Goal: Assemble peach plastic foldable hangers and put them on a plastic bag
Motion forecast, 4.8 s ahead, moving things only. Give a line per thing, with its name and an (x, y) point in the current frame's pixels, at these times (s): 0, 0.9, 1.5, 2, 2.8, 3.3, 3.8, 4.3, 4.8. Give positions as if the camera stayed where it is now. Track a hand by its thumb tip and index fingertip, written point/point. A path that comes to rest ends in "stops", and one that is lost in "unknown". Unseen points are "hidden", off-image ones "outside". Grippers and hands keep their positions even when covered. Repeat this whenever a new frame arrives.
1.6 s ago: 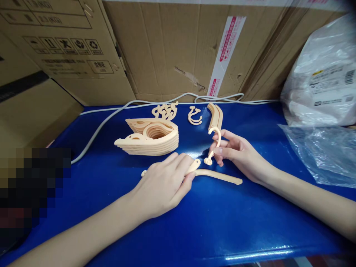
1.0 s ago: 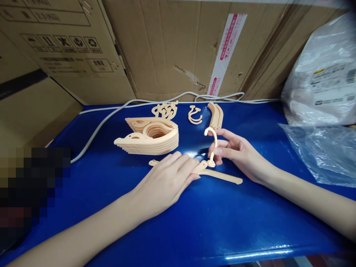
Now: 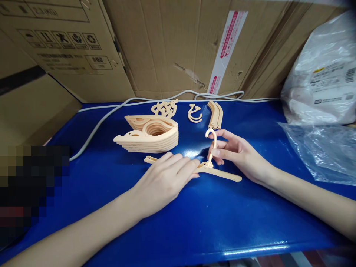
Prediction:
peach plastic hanger hook: (215, 142) (216, 143) (217, 141) (216, 141) (214, 142) (216, 141) (203, 139) (206, 144) (203, 140)
curved peach hanger arm: (196, 168) (196, 167) (195, 167) (195, 166) (195, 165) (193, 165) (182, 165) (178, 170) (178, 178)
curved peach hanger arm: (217, 173) (217, 173) (217, 173) (217, 173) (217, 173) (217, 173) (202, 169) (207, 175) (210, 170)
left hand: (199, 173)/(198, 167) (198, 173)/(197, 165) (192, 168)/(197, 163) (191, 167)/(194, 165) (197, 169)/(191, 168) (191, 169)/(194, 160) (192, 163)/(192, 165) (198, 168)/(199, 165) (198, 163)/(202, 163)
right hand: (210, 151)/(209, 139) (210, 152)/(212, 137) (211, 151)/(205, 126) (210, 150)/(205, 126) (209, 150)/(202, 127) (210, 155)/(203, 132) (203, 173)/(195, 167) (211, 170)/(206, 177) (205, 175)/(208, 174)

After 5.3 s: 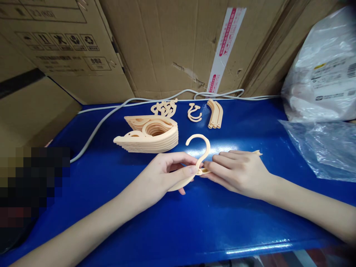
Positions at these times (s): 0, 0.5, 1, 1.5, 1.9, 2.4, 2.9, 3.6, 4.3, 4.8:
curved peach hanger arm: (179, 184) (184, 180) (176, 170) (182, 178) (178, 182) (179, 183) (182, 183) (177, 171) stops
curved peach hanger arm: (207, 171) (206, 174) (206, 174) (206, 174) (206, 173) (205, 173) (205, 175) (206, 174) (211, 175) (225, 166)
left hand: (200, 168)/(204, 171) (201, 169)/(200, 172) (200, 167)/(199, 170) (200, 167)/(201, 170) (198, 170)/(202, 173) (200, 171)/(202, 174) (203, 172)/(201, 176) (202, 167)/(199, 174) (204, 172)/(200, 175) (200, 167)/(198, 166)
right hand: (203, 173)/(212, 172) (203, 178)/(207, 172) (202, 179)/(208, 175) (202, 178)/(207, 172) (203, 177)/(207, 170) (203, 175)/(210, 172) (203, 177)/(209, 173) (203, 178)/(205, 169) (203, 179)/(207, 172) (214, 192)/(207, 181)

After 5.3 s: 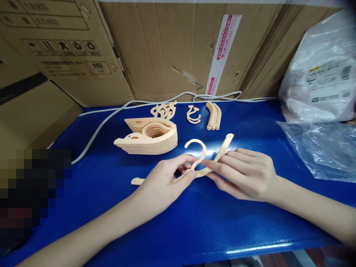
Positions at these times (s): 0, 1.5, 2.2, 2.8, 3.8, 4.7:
peach plastic hanger hook: (204, 150) (208, 141) (209, 147) (209, 149) (214, 155) (215, 146)
curved peach hanger arm: (178, 178) (211, 175) (214, 170) (212, 171) (204, 177) (208, 169)
curved peach hanger arm: (220, 154) (211, 133) (207, 142) (208, 142) (220, 145) (222, 137)
peach hanger end clip: hidden hidden hidden hidden (162, 110) (202, 154)
left hand: (198, 170)/(203, 166) (199, 185)/(207, 177) (194, 176)/(197, 174) (190, 159)/(193, 152) (174, 111)/(161, 111) (196, 159)/(193, 172)
right hand: (210, 173)/(205, 161) (220, 145)/(218, 145) (222, 143)/(216, 144) (216, 156)/(214, 151) (214, 178)/(206, 175) (213, 173)/(212, 172)

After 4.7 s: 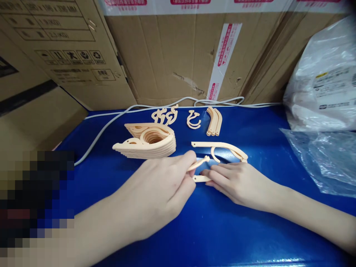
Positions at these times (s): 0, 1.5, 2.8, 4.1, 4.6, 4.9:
peach plastic hanger hook: (213, 154) (214, 159) (212, 161) (210, 157) (205, 162) (206, 164)
curved peach hanger arm: (220, 145) (219, 148) (217, 150) (214, 146) (206, 153) (205, 156)
peach hanger end clip: (196, 164) (194, 177) (188, 183) (187, 183) (184, 181) (184, 182)
left hand: (190, 169)/(187, 182) (194, 180)/(180, 183) (192, 184)/(179, 188) (193, 182)/(180, 189) (189, 179)/(178, 186) (188, 179)/(178, 186)
right hand: (209, 182)/(209, 181) (210, 183)/(206, 178) (207, 187)/(204, 182) (207, 182)/(203, 174) (219, 163)/(219, 162) (216, 161)/(215, 161)

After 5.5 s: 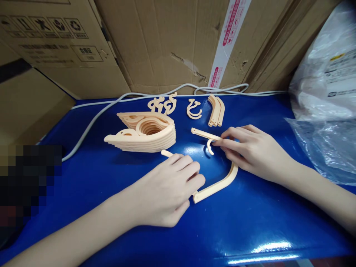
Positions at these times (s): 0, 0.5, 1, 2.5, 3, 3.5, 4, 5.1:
peach plastic hanger hook: (209, 144) (210, 141) (212, 139) (211, 141) (207, 158) (197, 172) (192, 172) hidden
curved peach hanger arm: (217, 187) (214, 186) (212, 181) (218, 176) (213, 176) (181, 176) (190, 152) (176, 153)
curved peach hanger arm: (210, 136) (212, 132) (214, 131) (213, 132) (207, 147) (204, 189) (196, 190) (209, 184)
peach hanger end clip: (169, 155) (199, 170) (201, 166) hidden (196, 156) (197, 162) (195, 156) (189, 156)
left hand: (184, 190)/(189, 193) (188, 178)/(197, 187) (179, 174)/(199, 182) (193, 182)/(204, 182) (189, 170)/(195, 170) (192, 173)/(190, 168) (181, 161)/(188, 161) (203, 193)/(203, 187)
right hand: (225, 148)/(216, 147) (224, 148)/(213, 142) (222, 148)/(213, 139) (221, 151)/(217, 144) (217, 166)/(214, 161) (207, 209)/(202, 192) (215, 191)/(212, 187) (169, 105)/(173, 109)

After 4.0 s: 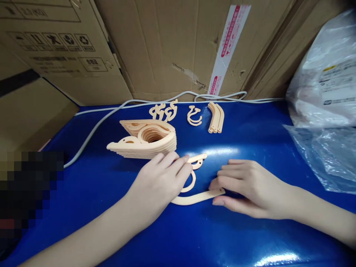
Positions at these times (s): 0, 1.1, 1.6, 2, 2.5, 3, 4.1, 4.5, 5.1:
curved peach hanger arm: (191, 159) (177, 161) (178, 162) (181, 163) (181, 163) (174, 162) stops
curved peach hanger arm: (197, 198) (211, 192) (205, 197) (205, 198) (206, 197) (205, 194) (207, 182) (209, 182) (211, 185)
peach hanger end clip: (196, 164) (190, 164) (191, 165) (194, 166) (195, 165) hidden (198, 154) (199, 155) (201, 158)
peach hanger end clip: (171, 112) (167, 114) (220, 102) (217, 135) (214, 180) (223, 165) (228, 176) (229, 179) (233, 187)
left hand: (182, 168)/(189, 168) (204, 201)/(204, 195) (207, 197)/(202, 201) (208, 180)/(203, 197) (206, 185)/(203, 194) (207, 201)/(201, 191) (210, 188)/(205, 183) (210, 189)/(208, 180) (209, 191)/(205, 188)
right hand: (216, 200)/(213, 195) (171, 113)/(174, 116) (248, 113)/(245, 109) unknown

